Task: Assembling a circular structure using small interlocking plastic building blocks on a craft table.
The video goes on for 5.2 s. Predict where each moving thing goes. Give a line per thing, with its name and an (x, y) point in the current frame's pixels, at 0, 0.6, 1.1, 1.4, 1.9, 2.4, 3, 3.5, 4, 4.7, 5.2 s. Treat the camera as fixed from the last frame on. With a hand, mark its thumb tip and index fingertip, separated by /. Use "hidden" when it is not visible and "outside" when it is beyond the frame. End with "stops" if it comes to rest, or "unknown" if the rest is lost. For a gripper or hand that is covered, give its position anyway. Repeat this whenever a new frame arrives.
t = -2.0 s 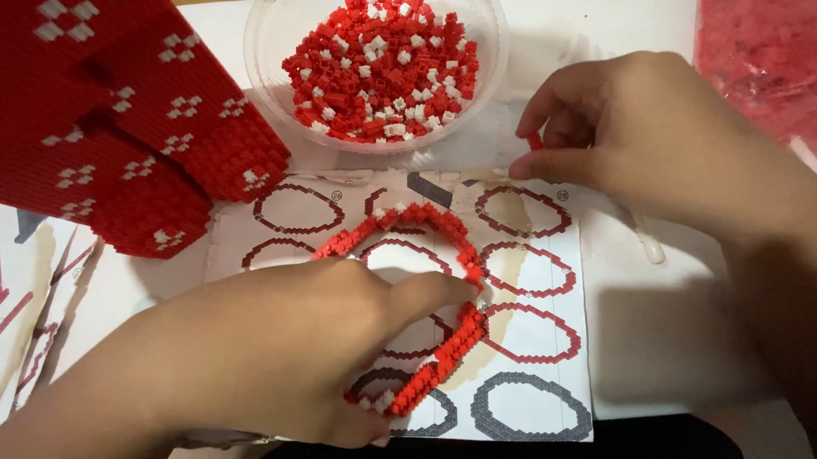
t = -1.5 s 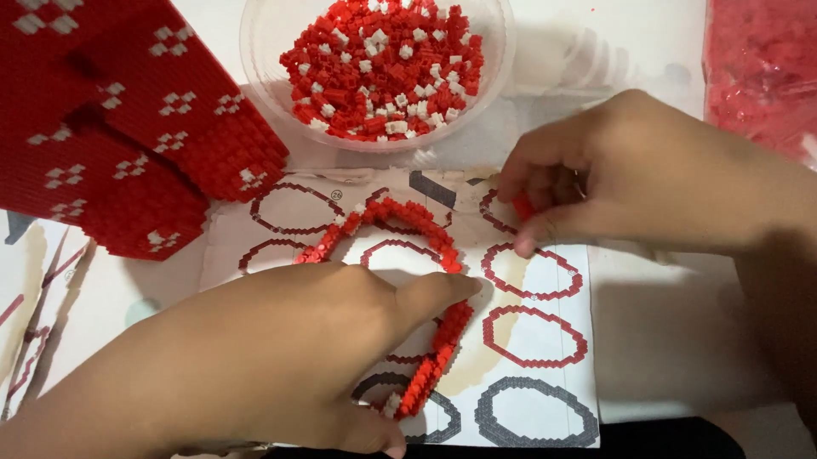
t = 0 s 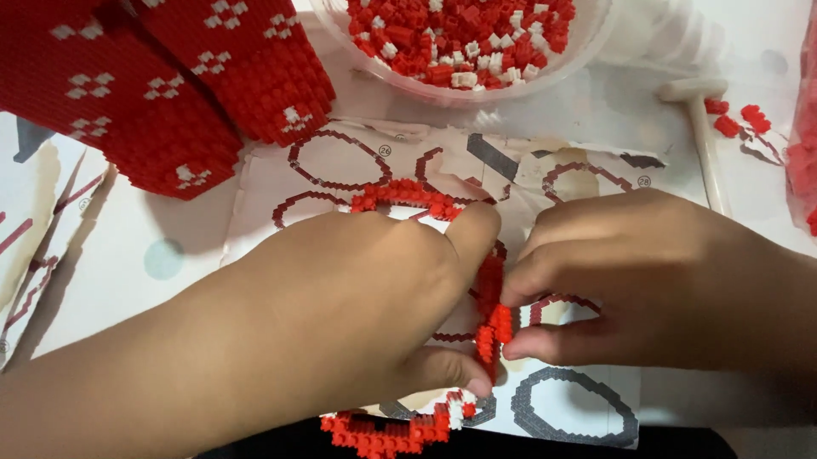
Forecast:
red and white block ring: (408, 319) (407, 319) (407, 319) (407, 319) (408, 317) (401, 317) (398, 318) stops
small red block: (503, 324) (498, 324) (496, 324) (496, 324) (496, 323) (492, 311) (489, 314) (482, 318) (476, 325) hidden hidden
left hand: (483, 402)/(442, 271) (473, 361)/(439, 246) (476, 358)/(446, 237) (471, 347)/(432, 257) (472, 349)/(449, 238) (478, 326)/(448, 254) (451, 313)/(446, 263) (452, 325)/(448, 259) (435, 326)/(454, 218) (401, 375)/(365, 368) (430, 335)/(375, 343)
right hand: (509, 355)/(508, 312) (507, 351)/(509, 312) (499, 354)/(501, 316) (498, 350)/(500, 315) (498, 347)/(507, 312) (495, 348)/(504, 308) (487, 343)/(502, 312) (492, 352)/(491, 314) (522, 357)/(502, 337) (527, 346)/(486, 317) (507, 342)/(497, 314)

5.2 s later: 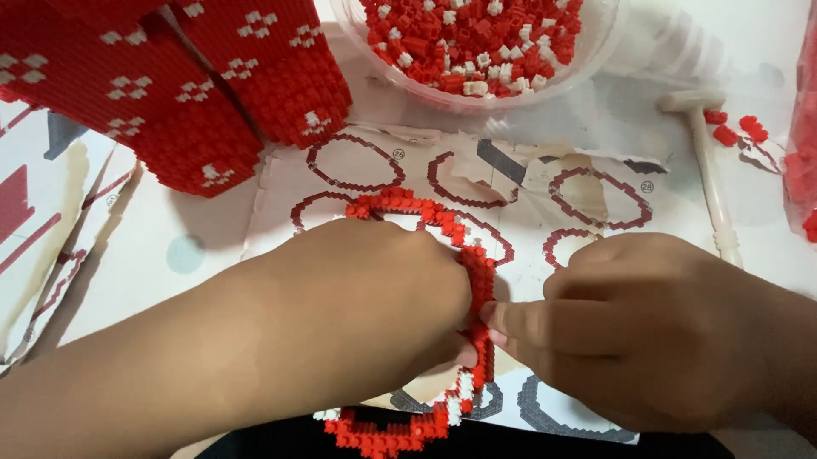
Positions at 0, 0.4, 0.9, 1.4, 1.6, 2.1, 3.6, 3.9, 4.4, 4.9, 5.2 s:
red and white block ring: (405, 321) (402, 321) (405, 324) (415, 317) (414, 317) (414, 319) (442, 331) (427, 329) (423, 328) (419, 323) (419, 321)
small white plastic hammer: (709, 170) (709, 170) (709, 170) (709, 170) (709, 170) (709, 170) (709, 170) (709, 170) (755, 251) (645, 385) (614, 390)
left hand: (439, 336)/(386, 342) (442, 342)/(385, 339) (476, 384)/(401, 337) (504, 357)/(413, 342) (500, 346)/(430, 345) (499, 358)/(439, 340) (528, 410)/(536, 310) (491, 326)/(532, 325) (491, 310)/(524, 322) (487, 305)/(503, 323) (486, 303)/(504, 316)
right hand: (514, 343)/(504, 315) (520, 356)/(530, 339) (530, 346)/(524, 335) (512, 313)/(497, 289) (503, 323)/(489, 296) (502, 326)/(508, 306) (624, 291)/(590, 239) (702, 254)/(780, 302) (806, 289)/(815, 243) (711, 410)/(685, 410) (660, 418)/(630, 393)

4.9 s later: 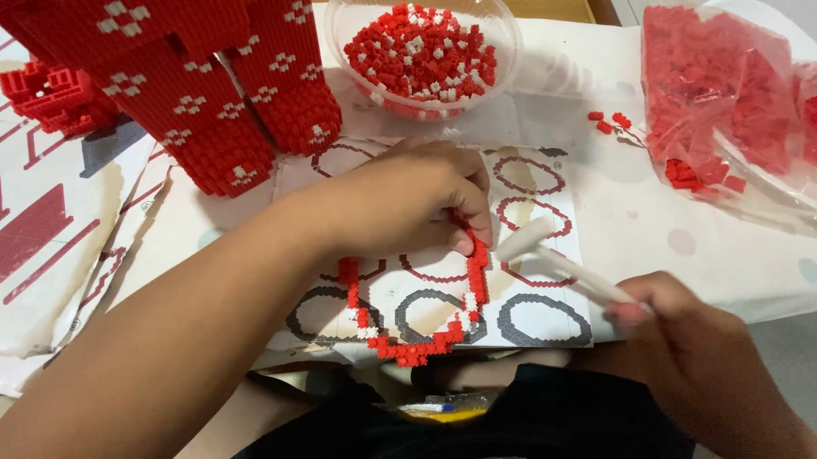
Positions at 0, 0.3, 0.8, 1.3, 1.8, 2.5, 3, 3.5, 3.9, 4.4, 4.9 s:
red and white block ring: (414, 265) (413, 265) (416, 266) (413, 266) (413, 264) (421, 271) (481, 276) (522, 271) (581, 233) (580, 231) (561, 230)
small white plastic hammer: (574, 272) (557, 283) (707, 238) (609, 267) (587, 253) (634, 180) (653, 144) stops
left hand: (462, 241)/(474, 253) (460, 241)/(475, 249) (463, 240)/(476, 248) (460, 241)/(477, 250) (464, 242)/(480, 245) (463, 226)/(485, 225) (519, 200)/(551, 90) (515, 204)/(549, 180) (552, 275)/(572, 218) (544, 263)/(566, 219) (546, 289)/(535, 234)
right hand: (629, 305)/(616, 317) (599, 320)/(578, 316) (696, 340)/(664, 327) (653, 325)/(643, 321) (630, 306)/(609, 311) (668, 231)/(657, 257) (574, 255)/(616, 197) (592, 276)/(597, 228) (581, 291)/(612, 233) (570, 285)/(602, 237) (575, 308)/(601, 228)

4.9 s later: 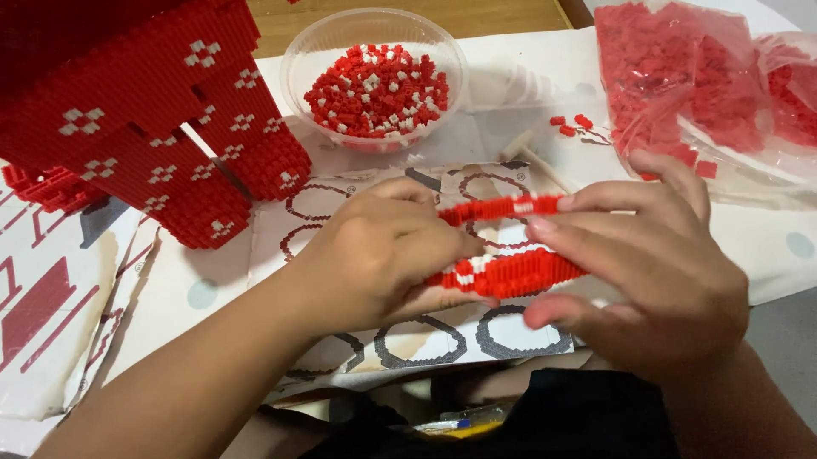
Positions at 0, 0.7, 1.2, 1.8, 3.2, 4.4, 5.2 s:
red and white block ring: (498, 247) (513, 251) (543, 227) (576, 235) (454, 272) (413, 266) (405, 258)
left hand: (486, 306)/(474, 254) (463, 279)/(498, 239) (475, 242)/(503, 215) (438, 226)/(474, 215) (446, 298)/(447, 290) (405, 336)/(389, 321) (414, 318)/(398, 301)
right hand: (520, 320)/(538, 240) (578, 303)/(572, 223) (560, 292)/(576, 230) (657, 258)/(641, 218) (542, 268)/(513, 262) (580, 201)/(583, 183) (477, 155)/(511, 159)

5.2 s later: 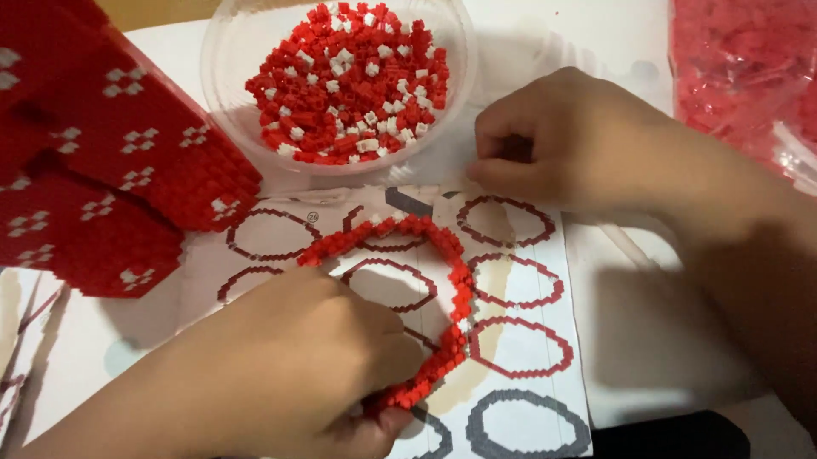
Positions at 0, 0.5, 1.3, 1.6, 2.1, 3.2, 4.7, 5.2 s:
red and white block ring: (380, 319) (382, 317) (377, 314) (379, 314) (380, 319) (354, 321) (359, 311) (360, 312)
small red block: (641, 121) (641, 121) (641, 121) (641, 121) (641, 121) (408, 377) (399, 372) (398, 373)
left hand: (385, 409)/(365, 385) (393, 403)/(352, 387) (409, 421)/(355, 384) (415, 427)/(364, 390) (415, 428)/(368, 394) (382, 444)/(350, 398) (393, 405)/(336, 393) (397, 401)/(320, 387)
right hand: (487, 171)/(534, 183) (491, 209)/(497, 198) outside outside (700, 140)/(708, 123) (419, 398)/(429, 380) (408, 364)/(440, 371) (406, 363)/(439, 370)

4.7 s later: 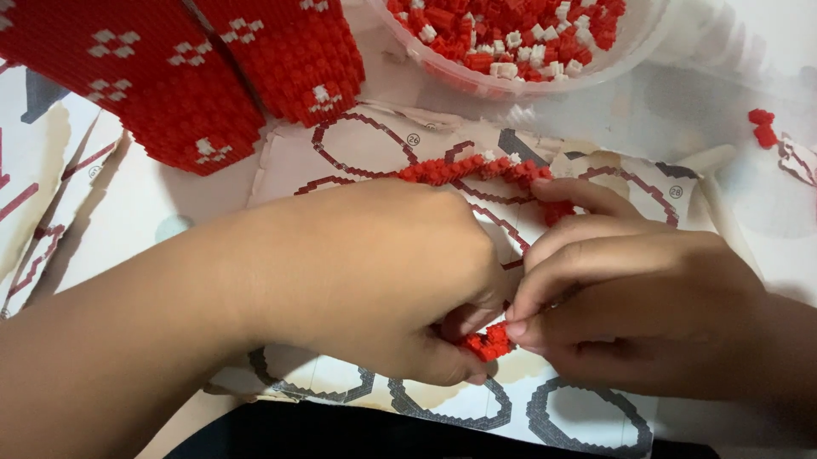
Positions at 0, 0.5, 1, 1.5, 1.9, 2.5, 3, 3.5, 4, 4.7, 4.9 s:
red and white block ring: (460, 258) (462, 258) (463, 258) (460, 258) (463, 257) (463, 258) (462, 257) (463, 257) (454, 262) (453, 291) (444, 298)
small white plastic hammer: (721, 210) (721, 210) (721, 210) (721, 210) (721, 210) (721, 210) (721, 210) (721, 210) (721, 210) (739, 210) (786, 244)
left hand: (470, 366)/(416, 338) (474, 363)/(407, 328) (469, 361)/(418, 339) (469, 361)/(413, 334) (470, 362)/(417, 335) (469, 361)/(400, 333) (474, 360)/(412, 336) (475, 360)/(409, 334) (473, 370)/(418, 337) (457, 400)/(549, 370) (460, 407)/(535, 363)
right hand: (515, 329)/(547, 346) (514, 327)/(547, 344) (512, 321)/(560, 346) (512, 316)/(538, 337) (522, 342)/(520, 349) (524, 347)/(543, 356) (513, 326)/(528, 353) (525, 330)/(520, 343) (572, 364)/(534, 345) (779, 279)/(798, 263) outside

